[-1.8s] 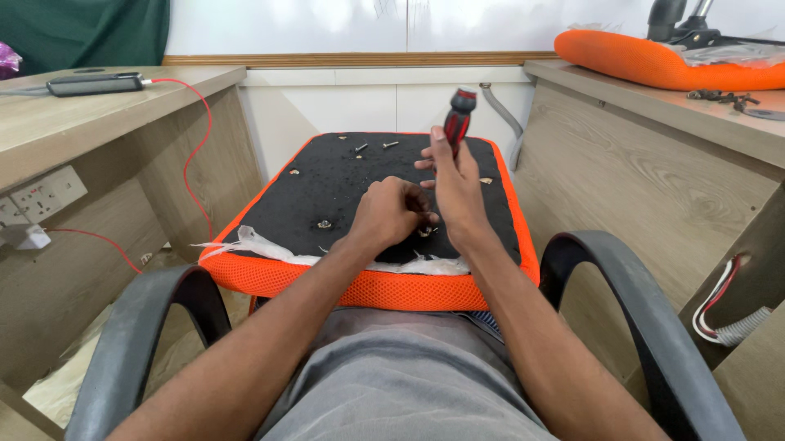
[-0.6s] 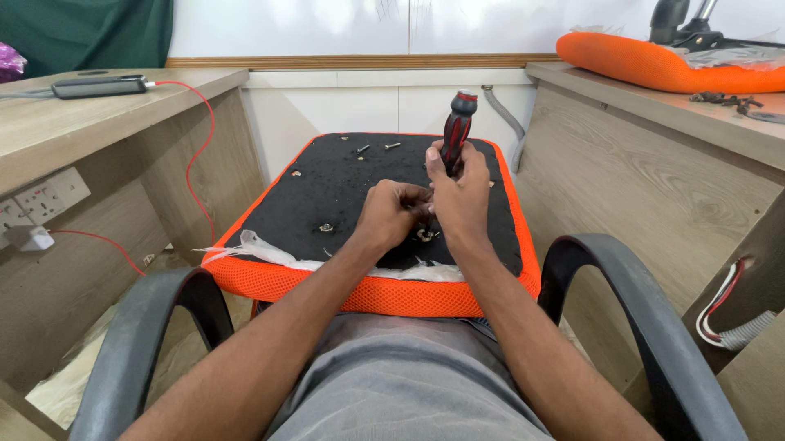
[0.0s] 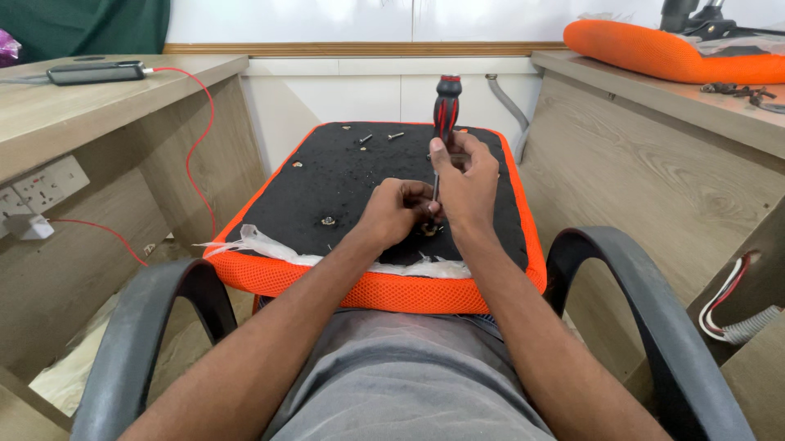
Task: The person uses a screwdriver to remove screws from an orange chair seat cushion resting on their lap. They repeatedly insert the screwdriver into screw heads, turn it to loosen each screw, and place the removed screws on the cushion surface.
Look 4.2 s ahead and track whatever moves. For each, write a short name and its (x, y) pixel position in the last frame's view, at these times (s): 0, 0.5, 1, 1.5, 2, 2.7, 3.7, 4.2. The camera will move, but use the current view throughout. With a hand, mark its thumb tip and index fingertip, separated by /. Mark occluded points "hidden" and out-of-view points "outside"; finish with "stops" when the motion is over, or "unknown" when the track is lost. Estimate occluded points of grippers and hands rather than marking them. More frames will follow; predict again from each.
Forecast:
right hand: (436, 142)/(444, 136) (426, 150)/(441, 144) (421, 148)/(431, 144) (428, 151)/(434, 143) (442, 151)/(439, 137) (425, 148)/(434, 141) (435, 151)/(451, 142) (432, 150)/(439, 146)

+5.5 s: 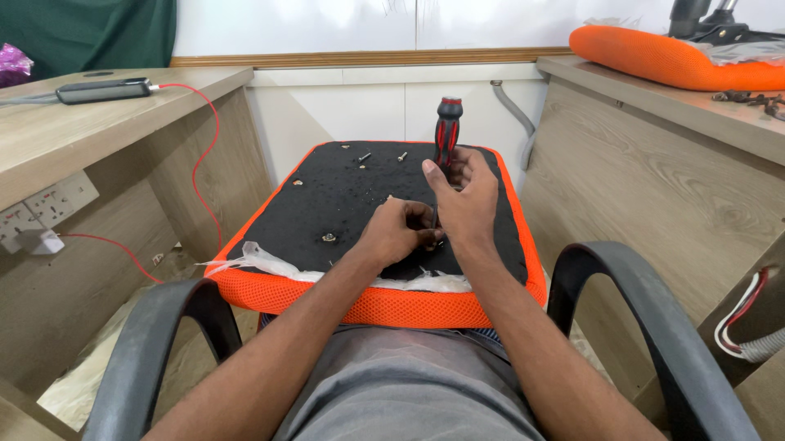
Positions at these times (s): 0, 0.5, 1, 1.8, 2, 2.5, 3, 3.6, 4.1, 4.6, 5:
right hand: (430, 165)/(443, 157) (430, 165)/(442, 155) (440, 161)/(440, 149) (431, 167)/(439, 155) (443, 160)/(442, 147) (444, 154)/(442, 157) (436, 162)/(444, 152) (430, 165)/(439, 155) (439, 163)/(444, 152) (445, 161)/(440, 151) (439, 165)/(440, 149)

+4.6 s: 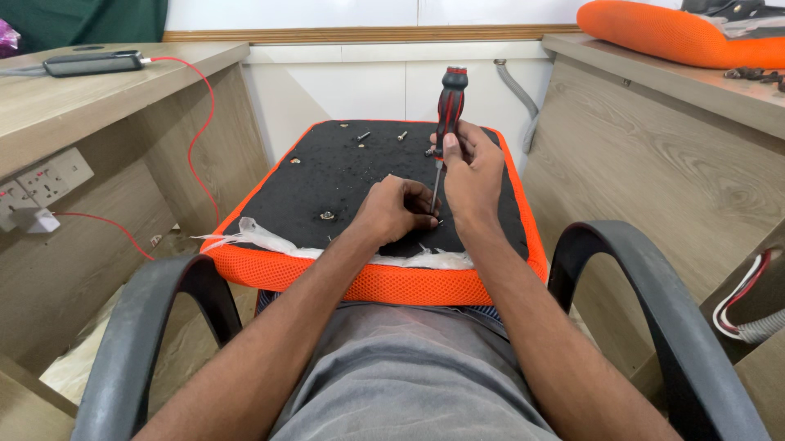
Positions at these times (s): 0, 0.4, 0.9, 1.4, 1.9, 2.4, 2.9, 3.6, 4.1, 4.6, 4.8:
red and black screwdriver: (446, 129) (443, 127) (448, 129) (455, 127) (449, 128) (442, 127) (439, 127) (449, 128) (456, 124) (490, 119) (519, 132)
left hand: (432, 224)/(432, 209) (431, 225)/(432, 210) (433, 226)/(432, 211) (432, 224)/(432, 211) (433, 224)/(433, 212) (434, 223)/(432, 212) (432, 223)/(432, 212) (434, 224)/(430, 213) (436, 227)/(431, 214) (432, 215)/(430, 204) (425, 204)/(424, 194)
right hand: (448, 135)/(443, 124) (442, 139)/(443, 123) (439, 130)/(443, 125) (454, 125)/(442, 129) (438, 133)/(445, 121) (440, 136)/(439, 124) (429, 139)/(438, 126) (432, 142)/(441, 127) (439, 135)/(446, 122) (471, 126)/(476, 119) (501, 129)/(505, 128)

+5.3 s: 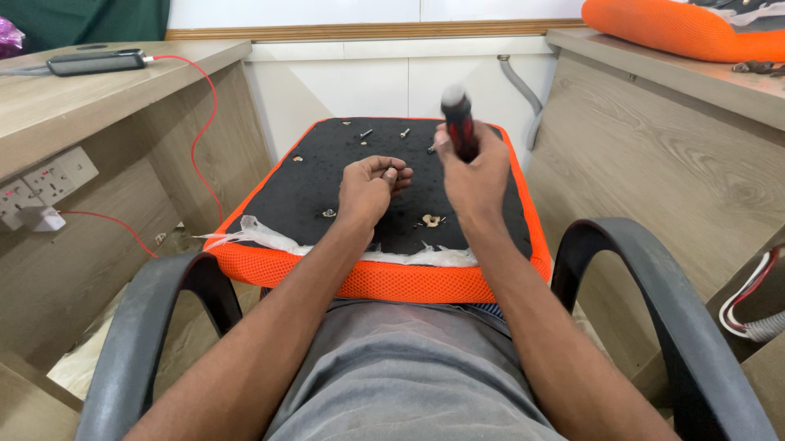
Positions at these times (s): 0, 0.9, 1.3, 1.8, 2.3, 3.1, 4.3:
red and black screwdriver: (462, 135) (435, 158) (463, 152) (456, 154) (474, 175) (485, 167) (389, 99)
left hand: (392, 170)/(404, 166) (400, 160)/(404, 185) (404, 182)/(407, 201) (402, 185)/(405, 202) (382, 189)/(364, 190) (293, 192)/(246, 198) (336, 212)/(348, 201)
right hand: (440, 134)/(444, 134) (420, 175)/(430, 162) (451, 173)/(458, 163) (450, 164)/(455, 162) (464, 189)/(487, 179) (473, 187)/(490, 182) (361, 99)/(377, 123)

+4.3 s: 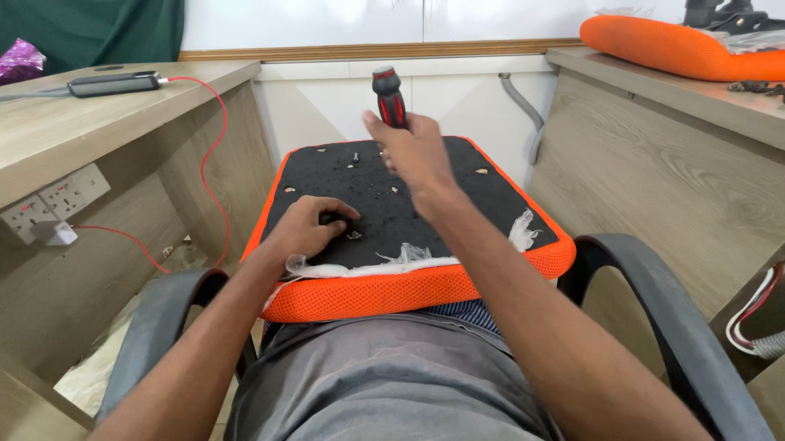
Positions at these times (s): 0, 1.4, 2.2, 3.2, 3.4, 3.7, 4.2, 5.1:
red and black screwdriver: (395, 120) (344, 155) (330, 154) (367, 158) (358, 161) (380, 169) (385, 183) (402, 189)
right hand: (368, 121)/(383, 143) (309, 102)/(334, 132) (302, 86)/(316, 118) (358, 102)/(372, 134) (341, 105)/(362, 138) (381, 104)/(383, 136) (393, 119)/(407, 152) (419, 131)/(439, 159)

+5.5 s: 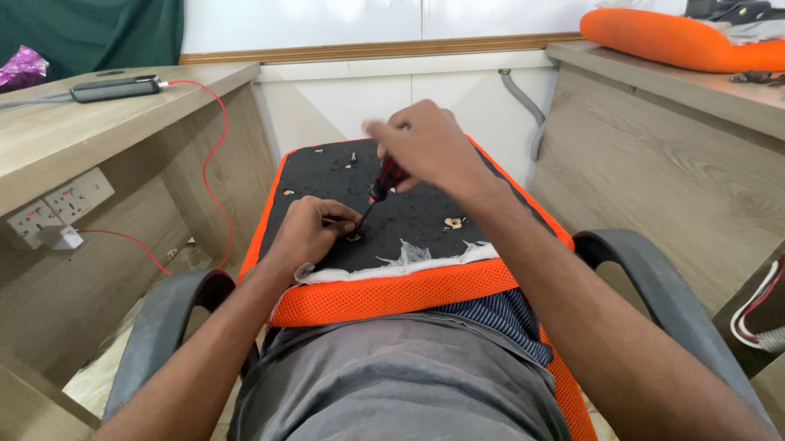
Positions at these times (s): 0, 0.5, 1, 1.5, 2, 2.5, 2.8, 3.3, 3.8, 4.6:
red and black screwdriver: (388, 179) (374, 194) (376, 189) (382, 189) (380, 186) (386, 185) (387, 187) (381, 189) (383, 186) (344, 164)
left hand: (350, 228)/(358, 216) (327, 232)/(357, 218) (323, 236)/(354, 219) (320, 238)/(354, 220) (320, 238)/(355, 219) (323, 240)/(356, 220) (322, 241)/(357, 220) (327, 236)/(356, 221) (329, 238)/(355, 220) (351, 221)/(351, 209)
right hand: (375, 127)/(385, 162) (377, 192)/(397, 201) (374, 187)/(392, 190) (381, 192)/(400, 195) (383, 189)/(412, 192) (381, 198)/(410, 184) (384, 198)/(414, 182) (386, 201)/(416, 186) (388, 195)/(406, 186) (317, 127)/(322, 120)

